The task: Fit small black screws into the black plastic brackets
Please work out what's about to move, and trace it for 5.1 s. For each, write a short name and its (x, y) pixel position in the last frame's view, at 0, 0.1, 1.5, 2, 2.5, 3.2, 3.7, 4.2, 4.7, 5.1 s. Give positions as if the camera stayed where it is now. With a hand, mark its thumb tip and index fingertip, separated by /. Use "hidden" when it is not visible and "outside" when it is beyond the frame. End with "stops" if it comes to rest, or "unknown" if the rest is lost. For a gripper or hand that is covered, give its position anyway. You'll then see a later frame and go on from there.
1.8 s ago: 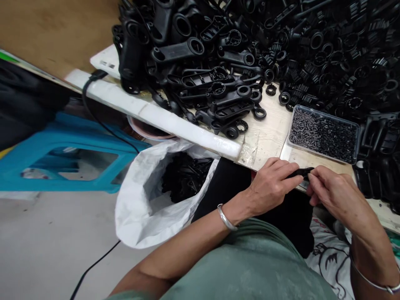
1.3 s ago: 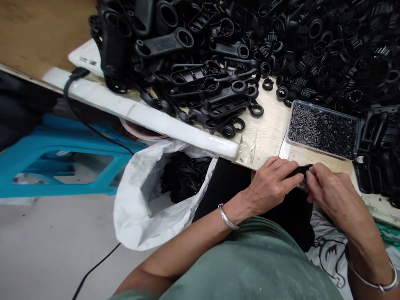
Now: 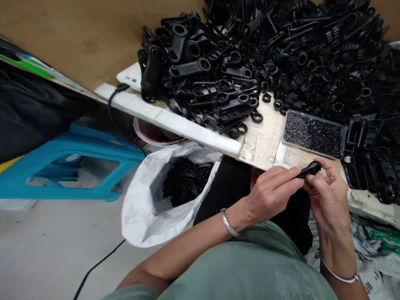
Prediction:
black plastic bracket: hidden hidden hidden hidden (260, 81) (281, 131) (294, 160) stops
pinch of small black screws: hidden hidden hidden hidden hidden hidden hidden hidden (330, 147) (315, 154)
left hand: (297, 183)/(305, 183) (298, 182)/(305, 182) (267, 155)/(277, 155) (263, 118)/(263, 124) (252, 91)/(268, 74) (293, 156)/(294, 170) (301, 131)/(300, 141) (297, 128)/(297, 138) (296, 133)/(302, 137) (310, 153)/(314, 154)

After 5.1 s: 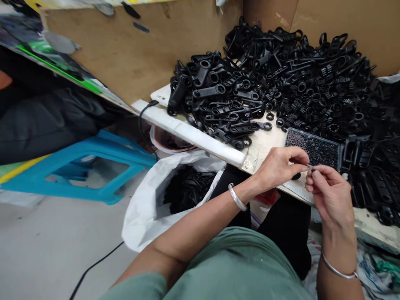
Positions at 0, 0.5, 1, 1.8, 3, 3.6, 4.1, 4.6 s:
pinch of small black screws: (310, 167) (308, 172) (308, 177) (306, 182) (309, 183) (315, 187) (310, 186) (310, 186)
left hand: (305, 167)/(309, 167) (304, 174)/(309, 176) (304, 177)/(308, 178) (303, 181)/(307, 183) (287, 181)/(290, 179) (283, 172)/(288, 178) (290, 171)/(293, 172) (293, 170)/(292, 173)
right hand: (311, 172)/(313, 169) (307, 175)/(311, 172) (306, 180)/(309, 175) (306, 182)/(306, 179) (309, 183)/(308, 182) (315, 187)/(315, 187) (310, 186)/(310, 184) (310, 186)/(310, 185)

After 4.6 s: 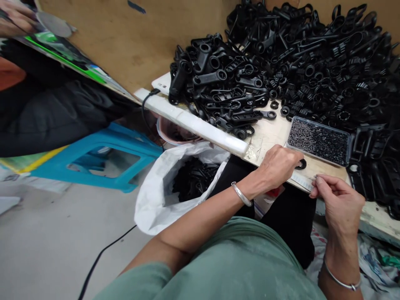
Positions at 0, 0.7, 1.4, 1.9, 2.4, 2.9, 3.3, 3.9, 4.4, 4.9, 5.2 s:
pinch of small black screws: (315, 177) (315, 176) (315, 177) (319, 176) (314, 173) (316, 175) (314, 176) (314, 177) (310, 173) (301, 170) (303, 171)
left hand: (297, 161)/(297, 164) (294, 160)/(298, 165) (297, 159)/(298, 165) (293, 168)/(296, 161) (293, 172)/(298, 166) (297, 162)/(302, 167) (295, 163)/(300, 170) (300, 163)/(303, 168) (296, 172)/(298, 170) stops
right hand: (315, 177)/(315, 176) (315, 177)/(315, 176) (315, 177)/(315, 176) (319, 176)/(319, 175) (315, 175)/(315, 173) (316, 177)/(315, 176) (314, 177)/(313, 176) (315, 178)/(314, 177) (312, 175)/(309, 176) (301, 173)/(301, 174) (302, 173)/(300, 176)

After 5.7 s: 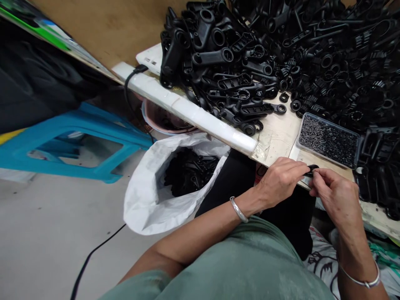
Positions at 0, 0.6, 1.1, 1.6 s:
black plastic bracket: (306, 171) (307, 169) (311, 173) (317, 173)
left hand: (305, 173)/(310, 171) (304, 172)/(309, 172) (311, 177)/(314, 174) (314, 186)/(320, 184)
right hand: (313, 173)/(309, 177) (309, 172)/(308, 177) (318, 177)/(322, 170) (318, 173)/(332, 167)

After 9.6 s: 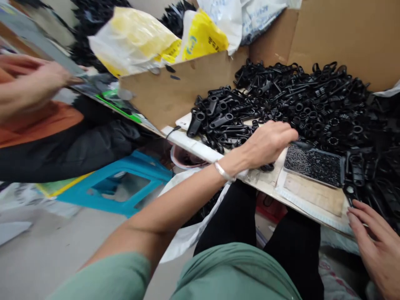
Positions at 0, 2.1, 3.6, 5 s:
black plastic bracket: (299, 143) (296, 187) stops
pinch of small black screws: hidden (325, 175) (313, 181) (317, 194)
right hand: (351, 219)/(348, 211) (325, 176)/(324, 174) (313, 185)/(315, 182) (316, 193)/(317, 193)

